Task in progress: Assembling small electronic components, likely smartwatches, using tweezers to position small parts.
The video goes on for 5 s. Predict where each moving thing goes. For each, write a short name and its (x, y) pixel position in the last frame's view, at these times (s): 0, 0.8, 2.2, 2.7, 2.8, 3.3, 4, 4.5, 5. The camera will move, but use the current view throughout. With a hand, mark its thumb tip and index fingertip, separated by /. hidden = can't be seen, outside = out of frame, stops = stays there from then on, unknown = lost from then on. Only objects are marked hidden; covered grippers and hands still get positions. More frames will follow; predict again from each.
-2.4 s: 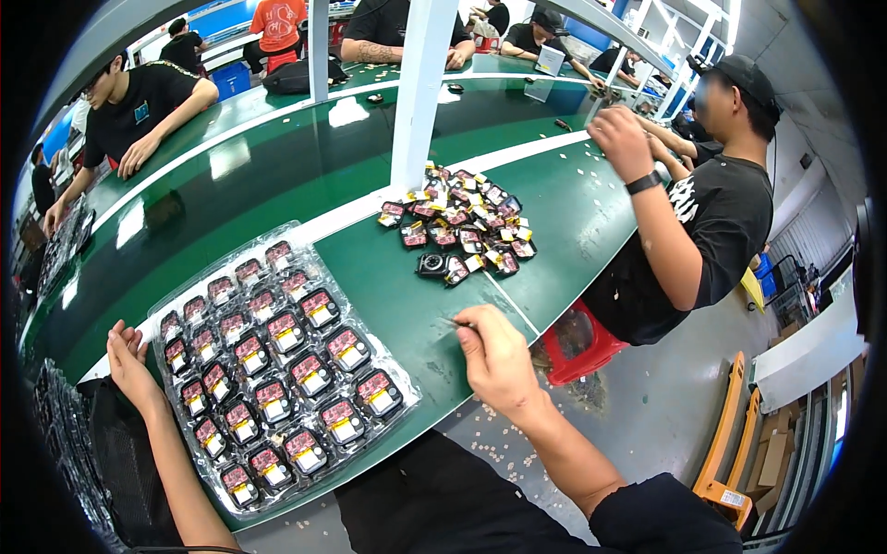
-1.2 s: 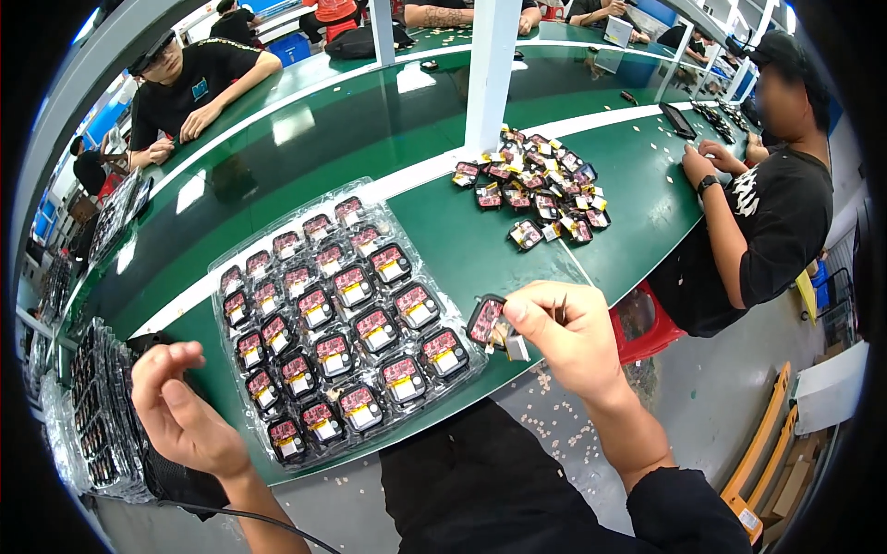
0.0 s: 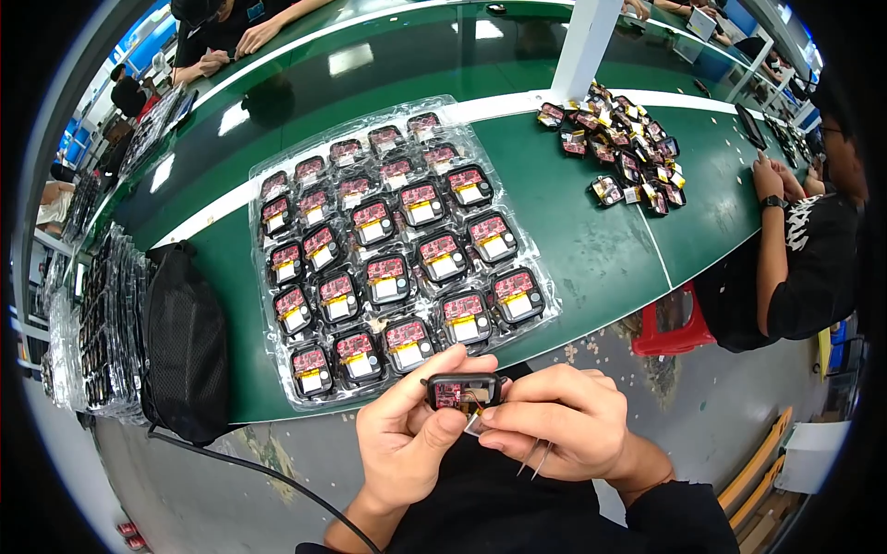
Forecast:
metal tweezers: (535, 458) (505, 386) (501, 376) (503, 379) (501, 379) (514, 390) (544, 383) (565, 378) (563, 418)
left hand: (457, 420)/(451, 343) (438, 395)/(422, 336) (461, 419)/(451, 360) (459, 421)/(450, 362) (459, 420)/(450, 362) (459, 421)/(439, 359) (475, 432)/(437, 380) (469, 418)/(450, 383) (458, 416)/(445, 390)
right hand: (476, 443)/(485, 418) (521, 407)/(495, 357) (547, 390)/(532, 373) (548, 395)/(534, 378) (549, 392)/(533, 379) (550, 391)/(545, 373) (540, 415)/(528, 395) (507, 403)/(498, 381) (504, 419)/(501, 395)

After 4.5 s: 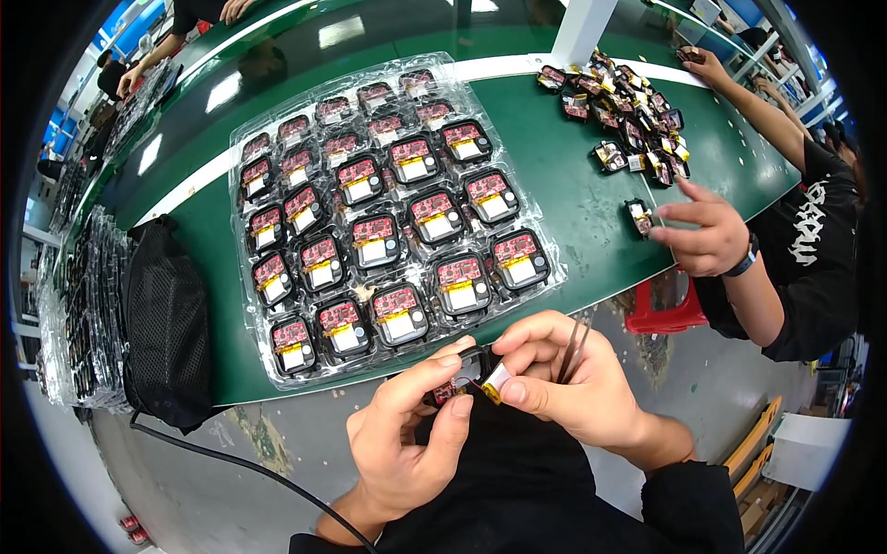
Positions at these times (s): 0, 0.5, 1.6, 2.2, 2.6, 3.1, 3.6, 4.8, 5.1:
metal tweezers: (571, 353) (569, 397) (555, 434) (553, 423) (543, 418) (533, 405) (546, 351) (633, 244) (595, 227)
black smartwatch case with red circuit board: (459, 377) (466, 376) (467, 381) (463, 377) (460, 371) (458, 366) (474, 373) (583, 238) (562, 226)
left hand: (466, 397)/(444, 358) (454, 396)/(439, 366) (462, 389)/(435, 372) (457, 387)/(433, 371) (453, 385)/(438, 365) (449, 386)/(443, 361) (461, 399)/(440, 377) (543, 441)/(517, 399) (538, 428)/(536, 395)
right hand: (507, 381)/(497, 356) (504, 398)/(501, 371) (498, 404)/(505, 388) (491, 395)/(501, 378) (481, 390)/(488, 371) (468, 382)/(472, 361) (474, 384)/(491, 339) (590, 247)/(602, 232) (584, 225)/(595, 213)

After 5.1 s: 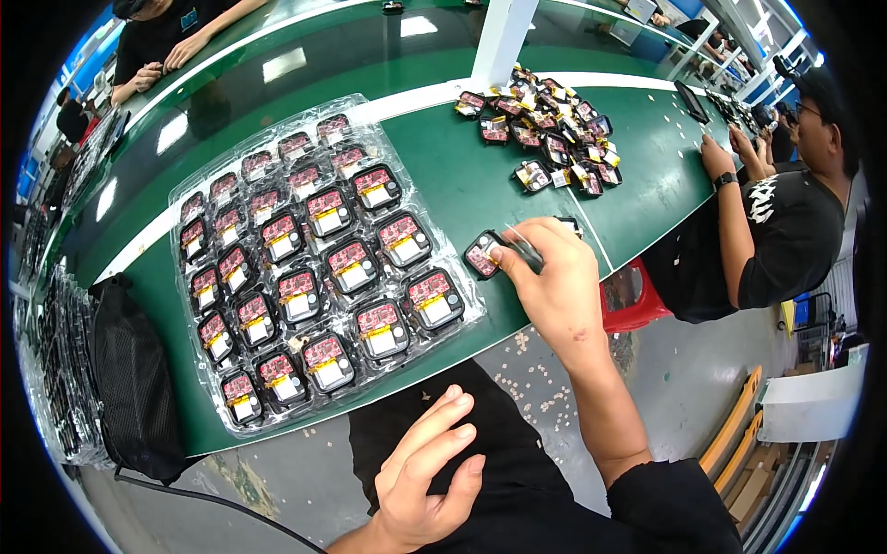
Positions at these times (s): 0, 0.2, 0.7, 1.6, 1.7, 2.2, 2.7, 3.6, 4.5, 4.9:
metal tweezers: (523, 249) (581, 228) (593, 351) (564, 387) (610, 308) (550, 195) (598, 311) (492, 412) (452, 409) (451, 400)
black smartwatch case with red circuit board: (568, 224) (568, 235) (534, 326) (482, 400) (528, 303) (523, 251) stops
black smartwatch case with red circuit board: (531, 176) (531, 176) (531, 176) (531, 176) (531, 176) (530, 178) (517, 267) (412, 413) (402, 413) (403, 409)
left hand: (484, 453)/(471, 424) (479, 451)/(471, 422) (497, 453)/(481, 409) (469, 449)/(441, 394) (467, 451)/(438, 395) (483, 452)/(466, 398) (493, 432)/(465, 382) (411, 420)/(390, 380) (399, 422)/(388, 389) (402, 419)/(388, 389)
right hand: (510, 249)/(521, 236) (552, 233)/(581, 214) (515, 372)/(559, 282) (505, 391)/(505, 368) (555, 298)/(555, 284) (541, 198)/(541, 172) (532, 290)/(549, 272) (489, 419)/(474, 377) (471, 418)/(467, 393) (471, 414)/(473, 387)

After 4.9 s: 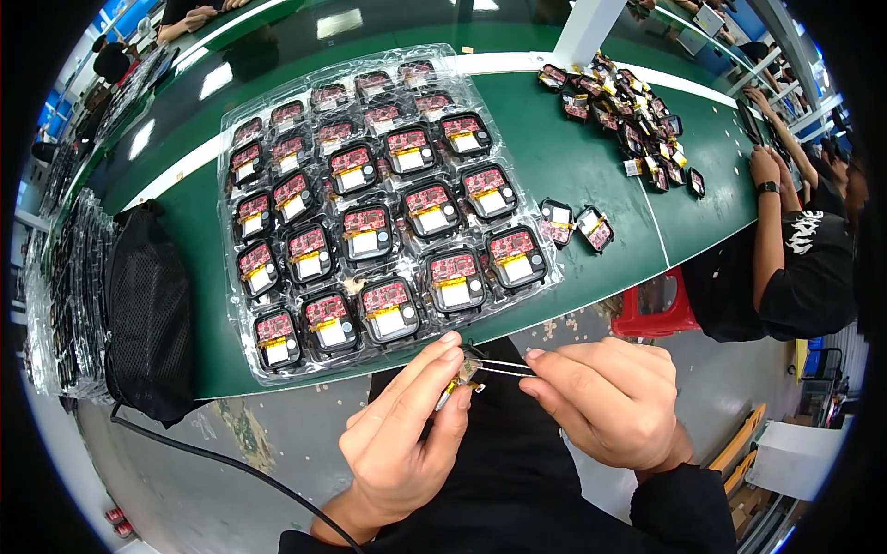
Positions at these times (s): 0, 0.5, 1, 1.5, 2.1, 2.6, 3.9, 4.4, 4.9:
metal tweezers: (513, 368) (515, 370) (510, 372) (511, 373) (505, 375) (501, 383) (498, 375) (580, 350) (556, 432)
black smartwatch case with red circuit board: (464, 371) (466, 369) (461, 373) (462, 373) (478, 382) (477, 382) (474, 378) (461, 385) (493, 374)
left hand: (453, 384)/(448, 348) (451, 384)/(446, 347) (444, 387)/(441, 353) (455, 390)/(442, 354) (457, 392)/(467, 361) (452, 394)/(461, 363) (448, 396)/(457, 362) (443, 399)/(433, 346) (467, 403)/(476, 357)
right hand: (528, 387)/(541, 356) (529, 386)/(538, 362) (522, 388)/(533, 364) (527, 381)/(539, 363) (553, 383)/(555, 364) (543, 400)/(545, 372) (535, 378)/(549, 365) (601, 371)/(615, 365) (510, 421)/(521, 376)

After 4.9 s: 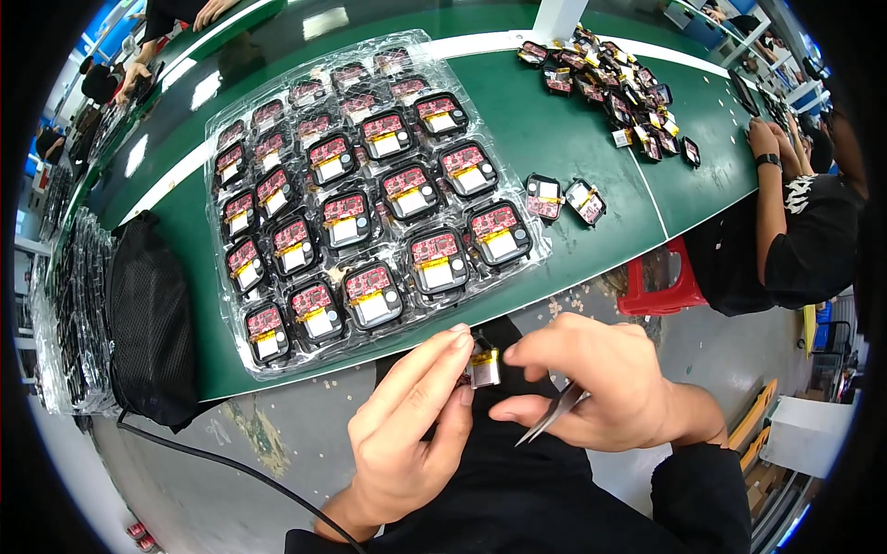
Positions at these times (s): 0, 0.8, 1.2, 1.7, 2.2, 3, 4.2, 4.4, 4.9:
metal tweezers: (550, 414) (528, 406) (528, 403) (510, 403) (519, 387) (518, 355) (614, 108) (619, 107) (591, 453)
black smartwatch case with red circuit board: (477, 355) (449, 374) (452, 373) (461, 359) (454, 351) (461, 354) (533, 154) stops
left hand: (460, 387)/(464, 339) (455, 379)/(449, 346) (461, 376)/(449, 346) (461, 371)/(461, 333) (451, 369)/(455, 326) (450, 371)/(455, 330) (497, 408)/(499, 358) (501, 402)/(504, 356) (475, 404)/(507, 347)
right hand: (502, 404)/(509, 356) (501, 378)/(496, 359) (514, 371)/(494, 357) (487, 371)/(481, 357) (489, 362)/(469, 342) (472, 360)/(475, 328) (600, 122)/(616, 114) (618, 118)/(629, 117) (559, 384)/(542, 393)

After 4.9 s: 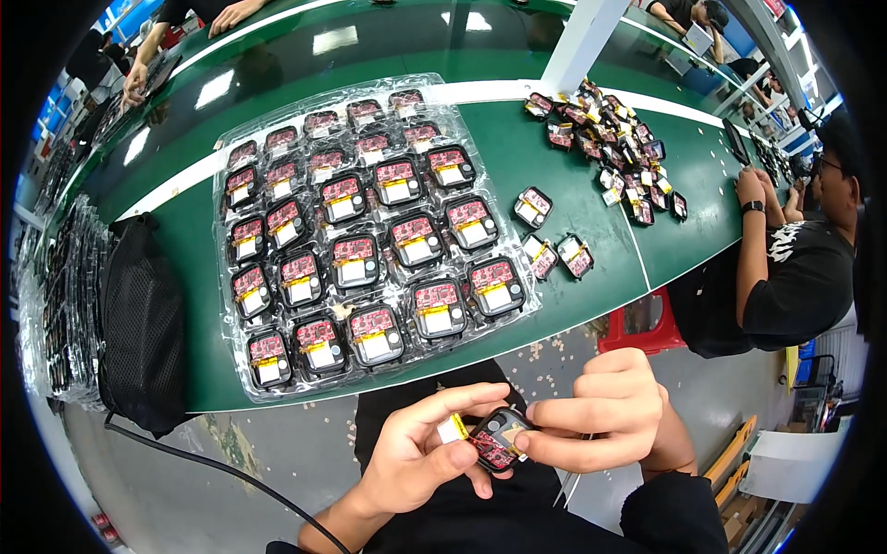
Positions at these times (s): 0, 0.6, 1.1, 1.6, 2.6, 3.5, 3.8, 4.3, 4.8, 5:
metal tweezers: (570, 485) (505, 404) (491, 395) (489, 395) (487, 393) (511, 406) (499, 424) (476, 454) (520, 414) (515, 410)
black smartwatch case with red circuit board: (499, 439) (449, 405) (452, 409) (451, 409) (444, 413) (442, 409) (445, 408) (446, 439) (442, 414) (438, 418)
left hand: (466, 438)/(495, 387) (453, 418)/(441, 383) (456, 420)/(454, 388) (454, 418)/(452, 386) (447, 423)/(444, 388) (439, 422)/(435, 389) (443, 425)/(421, 380) (472, 440)/(412, 348) (449, 430)/(441, 383) (449, 430)/(444, 391)
right hand: (542, 423)/(527, 431) (538, 415)/(517, 386) (536, 401)/(522, 382) (517, 402)/(519, 381) (515, 402)/(521, 386) (561, 403)/(567, 394) (567, 374)/(555, 356) (466, 449)/(439, 409) (496, 421)/(482, 397) (489, 426)/(477, 400)

